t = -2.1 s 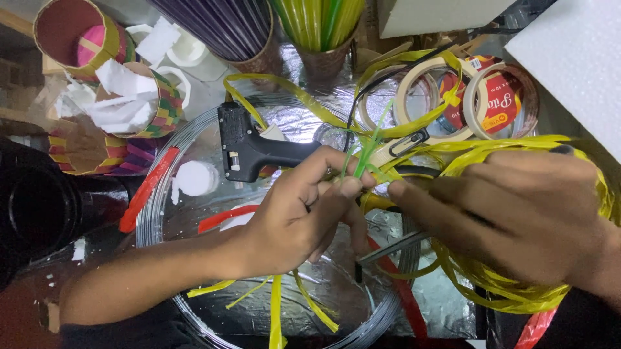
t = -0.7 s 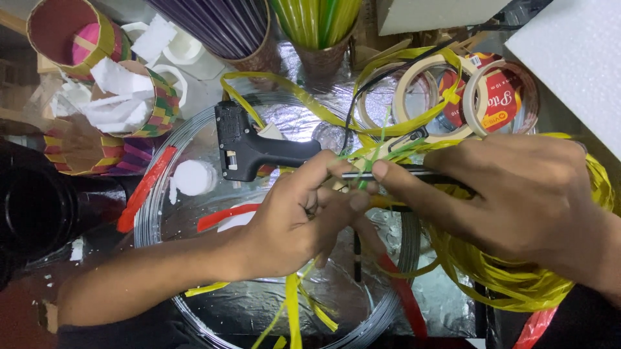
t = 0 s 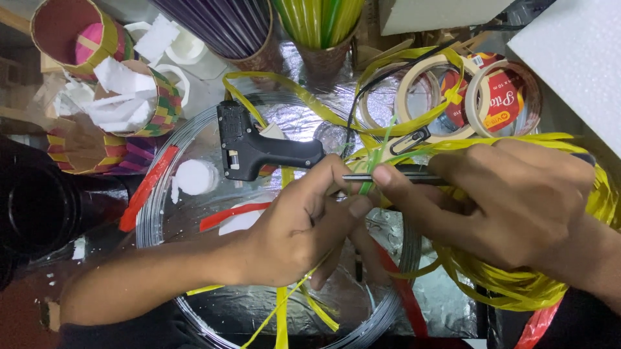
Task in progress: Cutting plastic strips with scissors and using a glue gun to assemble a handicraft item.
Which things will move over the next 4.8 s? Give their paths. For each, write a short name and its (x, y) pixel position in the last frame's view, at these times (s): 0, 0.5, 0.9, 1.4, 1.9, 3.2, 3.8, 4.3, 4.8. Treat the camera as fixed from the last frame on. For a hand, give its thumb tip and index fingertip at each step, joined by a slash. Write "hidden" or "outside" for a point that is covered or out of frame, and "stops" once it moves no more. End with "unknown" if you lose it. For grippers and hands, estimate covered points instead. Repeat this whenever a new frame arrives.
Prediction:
black-handled scissors: (415, 178) (446, 150) (486, 89) (475, 173) (446, 217) (398, 191) (393, 195) (379, 200) (413, 183)
green and red fringed straw craft piece: (369, 176) (369, 172) (369, 171) (374, 178) (381, 182) (369, 181) (369, 181) (367, 186) (373, 189)
left hand: (370, 201)/(348, 202) (367, 198)/(355, 202) (369, 196)/(356, 202) (364, 199)/(367, 198) (372, 206)/(359, 204) (365, 200)/(383, 210) (362, 201)/(377, 207) (365, 207)/(376, 209) (365, 204)/(376, 218)
right hand: (382, 178)/(473, 211) (430, 157)/(402, 138) (503, 71)/(555, 188) (423, 180)/(419, 134) (430, 197)/(411, 179) (420, 186)/(384, 170) (406, 204)/(387, 171) (407, 208)/(384, 184) (410, 188)/(387, 182)

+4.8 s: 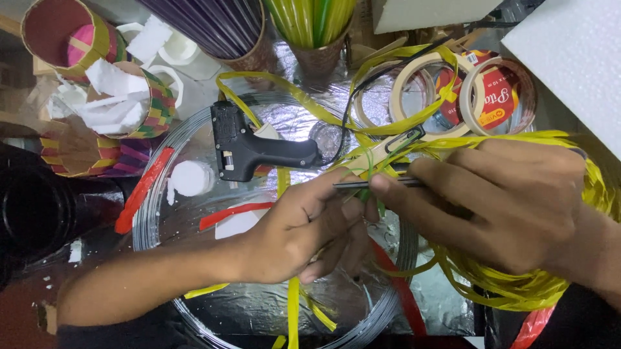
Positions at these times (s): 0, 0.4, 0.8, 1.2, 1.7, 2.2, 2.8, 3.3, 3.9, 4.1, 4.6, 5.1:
black-handled scissors: (408, 182) (440, 154) (446, 160) (454, 167) (435, 202) (387, 206) (377, 171) (383, 160) (451, 166) (476, 169) (391, 202) (409, 183)
green and red fringed straw craft piece: (367, 189) (369, 179) (363, 178) (362, 176) (361, 198) (369, 186) (367, 188) (366, 181) (369, 176) (360, 173) (368, 191) (365, 185)
left hand: (360, 204)/(370, 218) (356, 202)/(369, 221) (354, 198)/(368, 213) (346, 193)/(370, 211) (340, 203)/(367, 234) (345, 206)/(368, 238) (347, 200)/(366, 231) (345, 193)/(362, 227) (347, 191)/(366, 223) (335, 187)/(357, 218) (350, 207)/(373, 237) (346, 196)/(360, 232)
right hand: (405, 188)/(381, 182) (424, 173)/(432, 156) (502, 153)/(492, 95) (430, 183)/(424, 136) (407, 225)/(388, 163) (404, 215)/(384, 193) (424, 180)/(391, 169) (420, 169)/(403, 150) (512, 145)/(526, 83) (442, 177)/(439, 103) (407, 213)/(384, 181) (407, 187)/(371, 185)

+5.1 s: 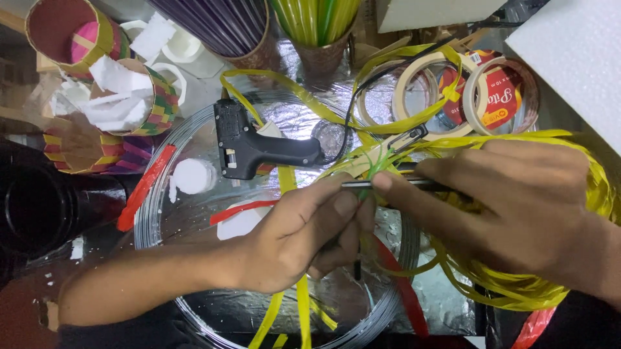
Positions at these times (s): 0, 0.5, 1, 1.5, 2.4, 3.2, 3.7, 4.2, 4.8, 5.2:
black-handled scissors: (412, 182) (424, 166) (416, 180) (496, 110) (462, 177) (390, 200) (408, 182) (382, 188) (404, 191) (407, 178)
green and red fringed straw craft piece: (369, 184) (367, 180) (367, 174) (329, 152) (348, 161) (365, 184) (361, 190) (365, 182) (368, 195) (361, 188)
left hand: (349, 195)/(363, 231) (346, 190)/(358, 227) (345, 189)/(358, 223) (320, 183)/(350, 189) (344, 191)/(337, 159) (366, 214)/(361, 177) (364, 202)/(343, 199) (359, 201)/(351, 178) (362, 207)/(356, 189) (357, 204)/(344, 203)
right hand: (410, 186)/(375, 183) (396, 173)/(421, 167) (405, 194)/(391, 145) (480, 127)/(506, 65) (452, 207)/(435, 135) (410, 204)/(387, 180) (404, 178)/(370, 179) (424, 174)/(387, 164) (398, 192)/(370, 188) (399, 180)/(369, 176)

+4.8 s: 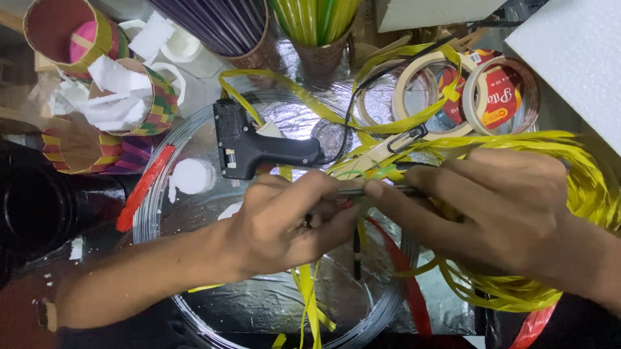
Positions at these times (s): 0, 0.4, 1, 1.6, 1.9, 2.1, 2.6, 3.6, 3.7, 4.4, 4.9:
black-handled scissors: (403, 190) (406, 177) (377, 196) (468, 182) (477, 145) (443, 192) (416, 226) (411, 193) (400, 198) (389, 202) (388, 186)
green and red fringed straw craft piece: (367, 194) (359, 186) (362, 186) (357, 174) (348, 166) (339, 164) (359, 183) (385, 183) (388, 187) (391, 192) (387, 185)
left hand: (361, 206)/(355, 188) (356, 203)/(343, 202) (359, 208)/(354, 182) (343, 191)/(351, 180) (336, 181)/(360, 166) (328, 185)/(339, 161) (336, 203)/(341, 179) (355, 207)/(372, 177) (356, 211)/(373, 180) (370, 227)/(385, 185) (359, 210)/(384, 172)
right hand: (397, 190)/(369, 186) (398, 179)/(369, 175) (407, 196)/(376, 168) (463, 199)/(482, 126) (465, 156)/(476, 89) (434, 204)/(434, 166) (421, 230)/(437, 238) (409, 204)/(406, 166) (406, 209)/(407, 173) (419, 213)/(405, 189) (432, 198)/(402, 172)

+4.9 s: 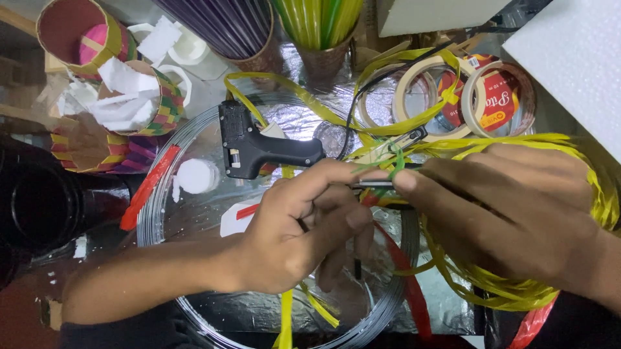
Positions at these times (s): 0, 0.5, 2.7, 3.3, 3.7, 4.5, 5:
black-handled scissors: (386, 184) (436, 218) (419, 313) stops
green and red fringed straw craft piece: (385, 184) (331, 101) (335, 218) stops
yellow plastic straw: hidden hidden hidden (592, 175) (383, 273) (331, 231) (345, 235)
left hand: (359, 209)/(383, 173) (307, 142)/(332, 101) (334, 154)/(305, 109) (253, 270)/(254, 130) (356, 242)/(357, 228) (307, 196)/(323, 194) (332, 207)/(336, 201)
right hand: (429, 197)/(400, 172) (440, 230)/(419, 195) unknown

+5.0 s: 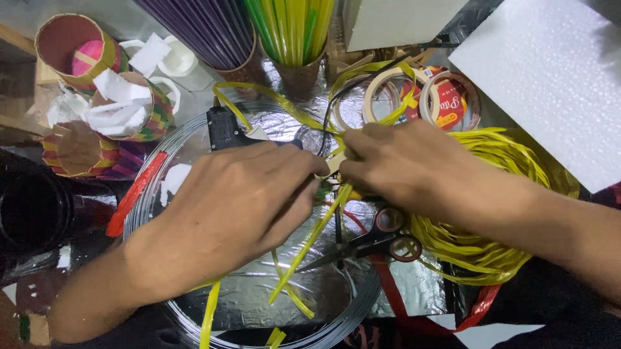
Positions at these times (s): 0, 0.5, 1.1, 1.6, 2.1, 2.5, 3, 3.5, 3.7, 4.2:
black-handled scissors: (369, 243) (369, 243) (335, 234) (415, 186) (392, 140) (378, 158) (375, 159) (365, 169) (359, 176) (351, 205)
yellow plastic straw: (325, 221) (324, 153) (77, 215) (273, 83) (304, 70) (355, 136) (331, 134) (362, 131) (359, 151) (351, 202)
left hand: (311, 182)/(314, 178) (305, 181)/(314, 163) (39, 167)/(91, 178) (251, 126)/(243, 93) (273, 110)/(285, 102) (325, 156)/(324, 147) (320, 171)/(301, 76) (352, 211)/(341, 117) (348, 172)/(329, 122) (339, 193)/(338, 167)
right hand: (369, 175)/(364, 173) (431, 155)/(410, 149) (369, 238)/(341, 215) (466, 199)/(424, 161) (429, 210)/(407, 120) (425, 205)/(387, 152) (416, 215)/(385, 156) (411, 234)/(378, 166) (389, 234)/(369, 176) (388, 253)/(366, 188)

